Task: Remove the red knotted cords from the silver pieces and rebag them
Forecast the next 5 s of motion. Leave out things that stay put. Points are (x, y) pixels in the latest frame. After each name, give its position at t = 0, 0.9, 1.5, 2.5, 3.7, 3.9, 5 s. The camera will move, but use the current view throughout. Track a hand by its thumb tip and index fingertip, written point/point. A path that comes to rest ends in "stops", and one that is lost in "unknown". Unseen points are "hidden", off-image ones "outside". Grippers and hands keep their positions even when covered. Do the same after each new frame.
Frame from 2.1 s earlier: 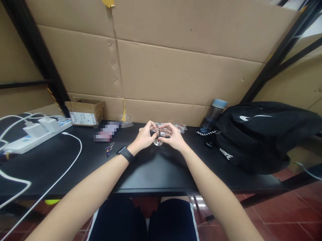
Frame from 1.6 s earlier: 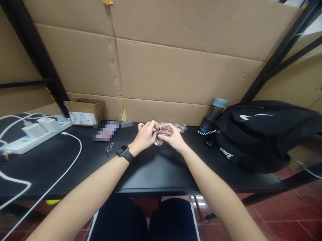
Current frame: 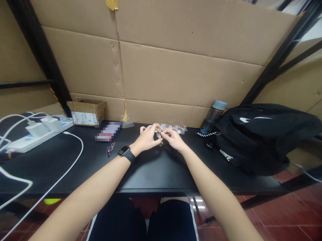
silver round piece: (159, 135) (167, 142) (167, 143) (167, 145) (163, 134) (162, 135) (165, 137)
silver round piece: (159, 144) (159, 144) (159, 144) (161, 144) (157, 133) (157, 133) hidden
small clear plastic bag: (128, 123) (128, 123) (128, 123) (144, 126) stops
left hand: (161, 138)/(161, 129) (158, 143)/(163, 140) (141, 132)/(138, 126) (156, 144)/(165, 141) (158, 132)/(159, 128) (159, 132)/(159, 128) (145, 139)/(146, 136)
right hand: (162, 134)/(162, 136) (169, 139)/(170, 141) (169, 142)/(167, 142) (169, 144)/(167, 144) (162, 133)/(164, 133) (162, 134)/(163, 134) (161, 143)/(160, 134)

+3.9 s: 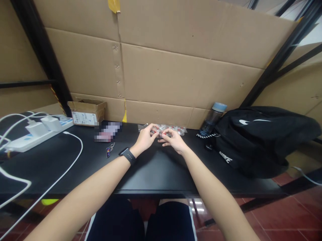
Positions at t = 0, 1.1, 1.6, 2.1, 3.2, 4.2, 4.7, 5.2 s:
silver round piece: (162, 136) (165, 138) (166, 137) (169, 141) (163, 139) (158, 137) (159, 141) (161, 139)
small clear plastic bag: (143, 127) (143, 127) (145, 129) (160, 141) (158, 148) (158, 138) (158, 141) (161, 140)
left hand: (158, 133)/(159, 129) (145, 140)/(146, 137) (143, 138)/(145, 133) (157, 155)/(164, 149) (152, 153)/(160, 150) (152, 139)/(153, 134) (153, 142)/(156, 139) (155, 141)/(157, 133)
right hand: (162, 135)/(163, 135) (161, 144)/(160, 135) (162, 144)/(162, 137) (167, 150)/(167, 142) (158, 143)/(159, 138) (162, 140)/(163, 144) (161, 147)/(156, 141) (162, 144)/(162, 135)

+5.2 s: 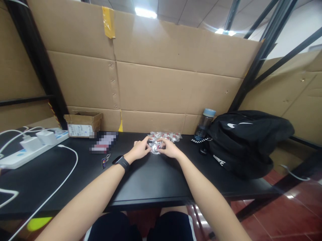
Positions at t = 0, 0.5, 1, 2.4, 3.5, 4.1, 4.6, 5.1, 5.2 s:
silver round piece: (156, 147) (176, 144) hidden hidden hidden hidden hidden hidden hidden
small clear plastic bag: (156, 147) (176, 143) (176, 142) hidden hidden hidden hidden hidden hidden
small clear plastic bag: hidden hidden hidden hidden (162, 151) (157, 139) (132, 131) (126, 133) (126, 133)
left hand: (151, 148)/(153, 141) (149, 148)/(150, 143) (142, 145)/(141, 140) (141, 145)/(142, 141) (159, 144)/(160, 144) (153, 136)/(153, 133) (131, 133)/(130, 132) (155, 143)/(155, 136) (156, 147)/(156, 137)
right hand: (158, 151)/(157, 142) (181, 144)/(179, 141) (179, 139)/(180, 139) unknown

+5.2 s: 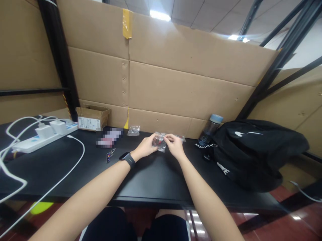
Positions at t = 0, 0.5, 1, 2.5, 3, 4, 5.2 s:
small clear plastic bag: (160, 141) (153, 129) (135, 131) (135, 131) (135, 131) hidden hidden
small clear plastic bag: hidden hidden hidden (154, 142) (152, 138) (141, 125) (133, 130)
small clear plastic bag: hidden hidden hidden hidden hidden (161, 136) (156, 131)
left hand: (160, 148)/(161, 138) (149, 129)/(149, 129) (133, 129)/(131, 128) (157, 134)/(158, 134) (150, 131)/(151, 131) (140, 128)/(138, 123) (155, 129)/(156, 129)
right hand: (165, 138)/(164, 139) (169, 136)/(166, 134) (173, 141)/(172, 140) (159, 141)/(156, 137) (168, 133)/(165, 130) (165, 136)/(163, 132) (162, 135)/(159, 131)

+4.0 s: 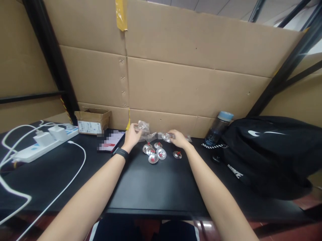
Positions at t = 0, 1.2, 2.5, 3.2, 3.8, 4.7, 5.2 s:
small clear plastic bag: (143, 127) (135, 133) (135, 133) hidden hidden hidden hidden
small clear plastic bag: (166, 137) (160, 133) hidden hidden hidden hidden hidden
small clear plastic bag: hidden hidden (169, 143) (165, 143) (144, 129) (136, 136) (136, 136)
small clear plastic bag: hidden hidden hidden hidden (182, 140) (175, 139) (162, 143)
left hand: (143, 130)/(140, 124) (159, 131)/(159, 130) (158, 137)/(159, 138) (167, 146)/(167, 139) (141, 128)/(140, 122) (157, 136)/(159, 134) (163, 150)/(163, 136)
right hand: (170, 137)/(167, 133) (166, 136)/(163, 132) (169, 142)/(169, 144) (167, 132)/(164, 133) (184, 144)/(180, 137) (175, 140)/(173, 140) (165, 137)/(163, 138)

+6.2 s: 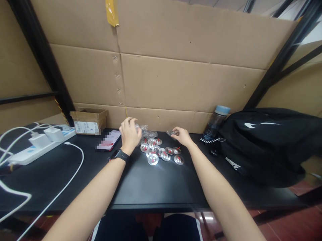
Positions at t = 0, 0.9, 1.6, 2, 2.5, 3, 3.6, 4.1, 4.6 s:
small clear plastic bag: (172, 133) hidden (161, 136) (153, 128) (152, 135) (153, 134) (153, 134) hidden hidden
silver round piece: hidden hidden hidden hidden (160, 147) (162, 145) (182, 144) hidden hidden
red knotted cord: hidden hidden hidden hidden hidden (164, 146) (141, 150) (138, 155) hidden
left hand: (139, 128)/(137, 121) (142, 129)/(141, 127) (152, 131)/(154, 130) (147, 127)/(148, 128) (145, 134)/(149, 132) (164, 145)/(162, 142) (135, 152)/(140, 152) (155, 142)/(157, 142) (162, 143)/(162, 138)
right hand: (172, 136)/(172, 132) (179, 136)/(177, 131) (165, 135)/(167, 133) (165, 129)/(163, 126) (160, 151)/(157, 149) (165, 141)/(163, 140) (182, 140)/(181, 142) (167, 143)/(166, 143) (166, 139)/(163, 139)

